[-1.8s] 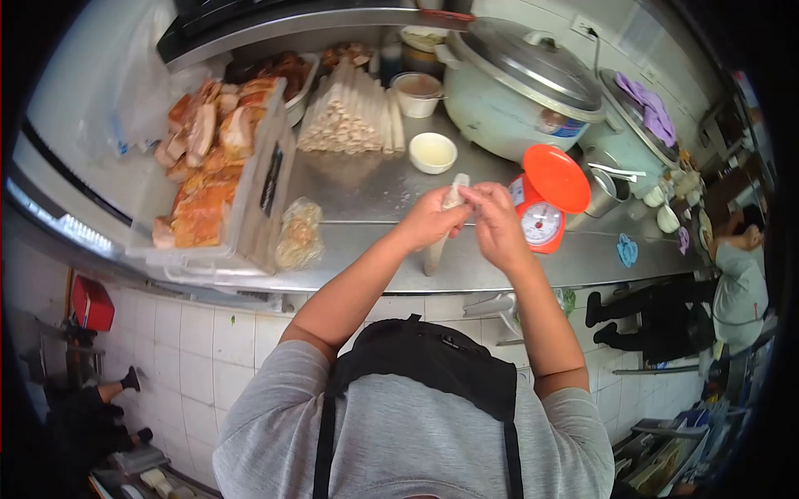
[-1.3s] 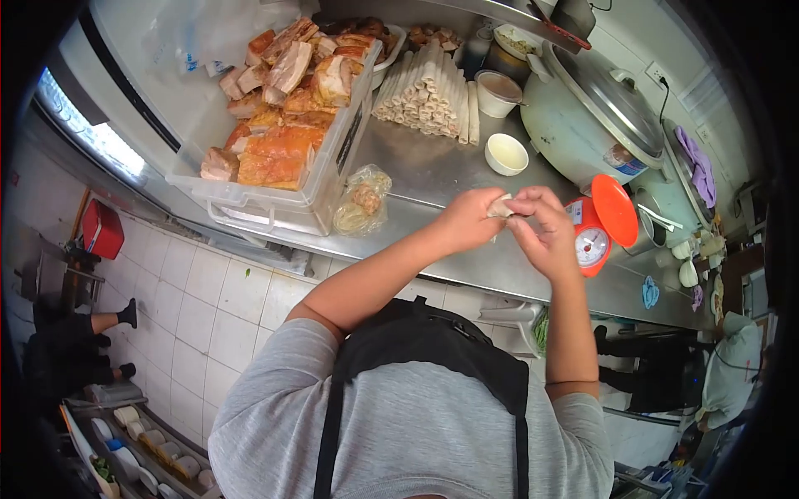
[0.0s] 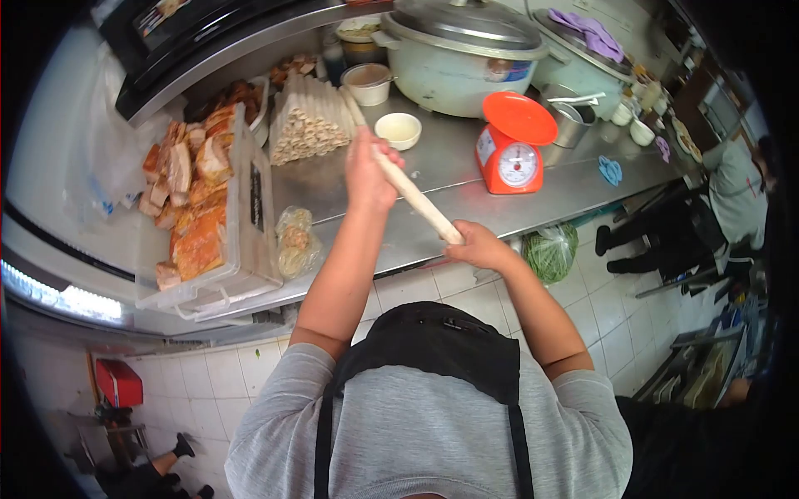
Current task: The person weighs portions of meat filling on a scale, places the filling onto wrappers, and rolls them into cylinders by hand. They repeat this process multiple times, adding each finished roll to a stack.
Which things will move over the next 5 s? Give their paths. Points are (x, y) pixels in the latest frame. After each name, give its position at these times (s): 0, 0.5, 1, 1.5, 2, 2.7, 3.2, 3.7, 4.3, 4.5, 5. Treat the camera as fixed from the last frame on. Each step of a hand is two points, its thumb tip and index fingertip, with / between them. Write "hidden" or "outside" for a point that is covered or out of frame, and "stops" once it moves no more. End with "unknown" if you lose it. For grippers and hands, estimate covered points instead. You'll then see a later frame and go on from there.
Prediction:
long wrapped spring roll: (413, 195) (539, 207) (515, 253) (533, 234) (547, 240) (515, 245) (486, 243) (458, 225) (401, 169) (336, 144) (284, 147)
round white wrapper: hidden hidden hidden hidden hidden hidden (728, 247) (765, 265) (685, 300) (577, 258) (389, 181)
left hand: (363, 128)/(375, 140) (460, 188)/(519, 203) (569, 231)/(569, 226) (566, 248)/(568, 244) (579, 251)/(581, 243) (566, 219)/(563, 220) (532, 206)/(529, 208) (491, 183)/(490, 186) (412, 111)/(413, 117) (329, 81)/(334, 86) (260, 90)/(266, 87)
right hand: (443, 248)/(443, 237) (594, 173)/(591, 158) (572, 229)/(574, 222) (573, 247)/(575, 237) (577, 252)/(585, 246) unknown

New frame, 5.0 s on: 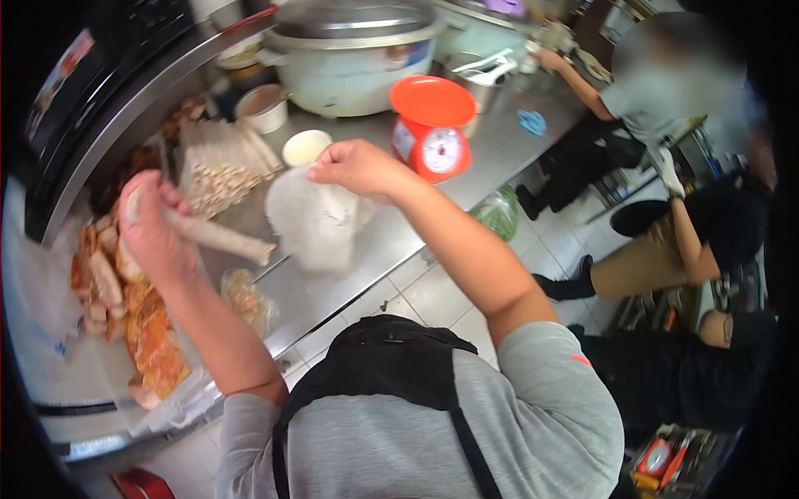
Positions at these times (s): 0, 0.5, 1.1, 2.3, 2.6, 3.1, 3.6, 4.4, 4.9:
long wrapped spring roll: (197, 230) (266, 200) (307, 179) (258, 130) stops
round white wrapper: (318, 218) (340, 249) (340, 249) (340, 249) (344, 244) (336, 224) (335, 260) (325, 271) (333, 259)
clear plastic filling bag: (247, 301) (247, 301) (247, 301) (247, 301) (247, 301) (247, 301) (247, 301) (262, 293) (265, 308)
left hand: (148, 180)/(155, 172) (217, 148)/(233, 143) (271, 160)/(278, 144) (209, 124)/(206, 126) (303, 227)/(291, 220) (286, 221)/(283, 224) (317, 302)/(311, 293) (258, 306)/(251, 306) (253, 304)/(247, 283)
right hand: (317, 183)/(324, 182) (361, 214)/(359, 189) (333, 197)/(304, 211) (406, 228)/(396, 230) (375, 205)/(381, 191) (367, 179)/(366, 173) (405, 247)/(396, 249) (331, 233)/(328, 226) (267, 296)/(259, 273)

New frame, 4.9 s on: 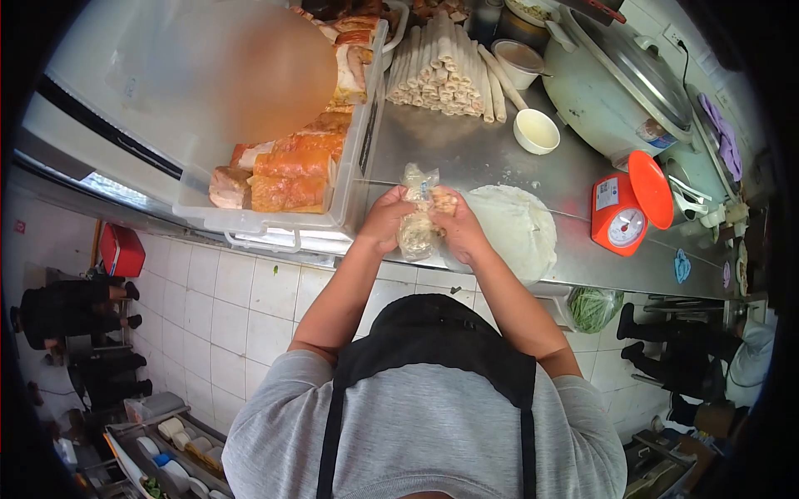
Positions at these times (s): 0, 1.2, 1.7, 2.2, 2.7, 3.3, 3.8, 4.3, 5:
clear plastic filling bag: (417, 218) (412, 196) (429, 208) (427, 205) (555, 253) outside hidden outside outside
portion of meat filling: (441, 200) (646, 189) (646, 189) (619, 184) (565, 206) (503, 230) stops
left hand: (413, 206)/(420, 186) (394, 182)/(413, 172) (413, 193)/(431, 182) (408, 191)/(424, 177) (540, 210)/(558, 220) outside outside outside outside
right hand: (432, 212)/(437, 187) (646, 186)/(654, 182) (652, 195)/(658, 185) (632, 187)/(623, 175) (521, 294)/(556, 268) outside unknown

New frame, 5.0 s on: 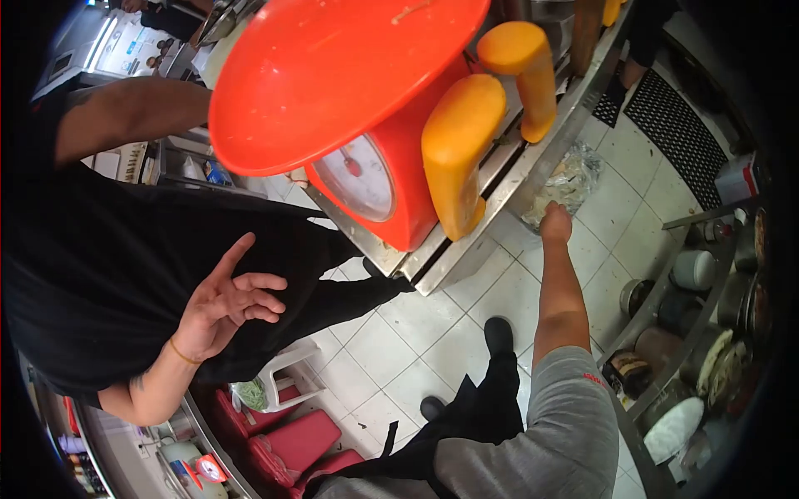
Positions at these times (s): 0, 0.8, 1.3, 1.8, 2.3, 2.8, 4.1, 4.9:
left hand: (225, 303)/(254, 242) outside outside outside outside outside stops
right hand: (548, 218)/(548, 211) (353, 431)/(350, 424) (232, 493)/(233, 488) outside/(245, 498) outside outside stops

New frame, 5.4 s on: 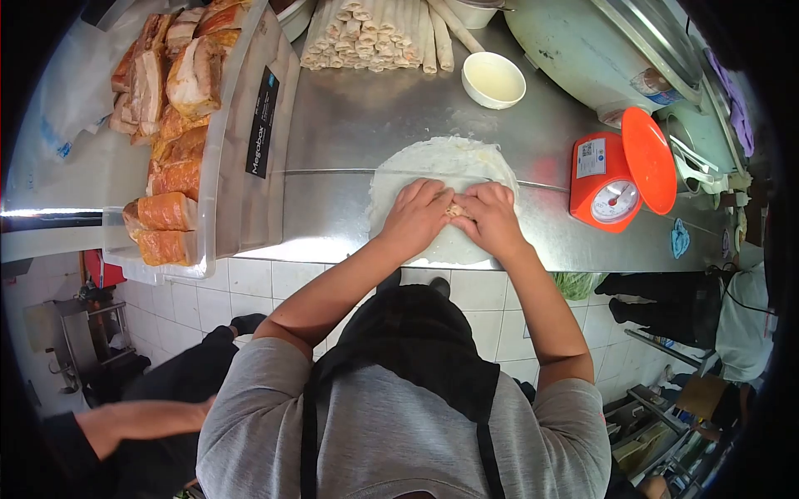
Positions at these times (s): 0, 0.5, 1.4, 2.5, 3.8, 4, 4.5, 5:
portion of meat filling: (454, 210) (477, 212) (474, 211) (437, 210) (421, 212) (422, 209) (436, 210) (441, 211)
left hand: (446, 217)/(451, 195) (470, 225)/(477, 201) (458, 220)/(464, 200) (429, 219)/(430, 194) (401, 219)/(403, 199) (396, 220)/(398, 197) (385, 220)/(386, 197) (397, 269)/(396, 233)
right hand: (457, 223)/(460, 200) (498, 181)/(506, 174) (480, 220)/(483, 198) (448, 221)/(448, 198) (413, 220)/(414, 202) (426, 221)/(430, 201) (481, 225)/(482, 203) (492, 257)/(494, 229)

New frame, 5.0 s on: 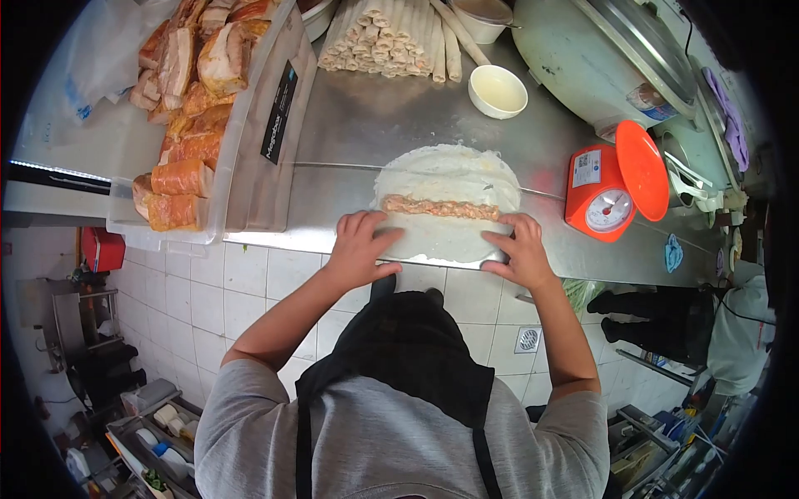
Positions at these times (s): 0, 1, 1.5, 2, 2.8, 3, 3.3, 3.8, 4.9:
round white wrapper: (447, 203) (452, 180) (455, 182) (450, 181) (448, 180) (445, 181) (444, 180) (447, 182) (451, 178)
portion of meat filling: (442, 208) (437, 201) (423, 204) (409, 205) (424, 208) (431, 209) (436, 209) (442, 210) hidden
left hand: (396, 262)/(399, 226) (409, 183)/(401, 179) (408, 189)/(397, 182) (388, 180)/(379, 173) (388, 178)/(378, 173) (388, 178)/(378, 173) (388, 176)/(377, 173) (402, 216)/(401, 198) (398, 193)/(399, 184)
right hand: (489, 256)/(492, 228) (452, 216)/(451, 198) (432, 215)/(432, 200) (407, 217)/(407, 199) (429, 221)/(431, 203) (450, 221)/(452, 204) (473, 224)/(475, 206) (477, 224)/(479, 205) (490, 206)/(492, 197)

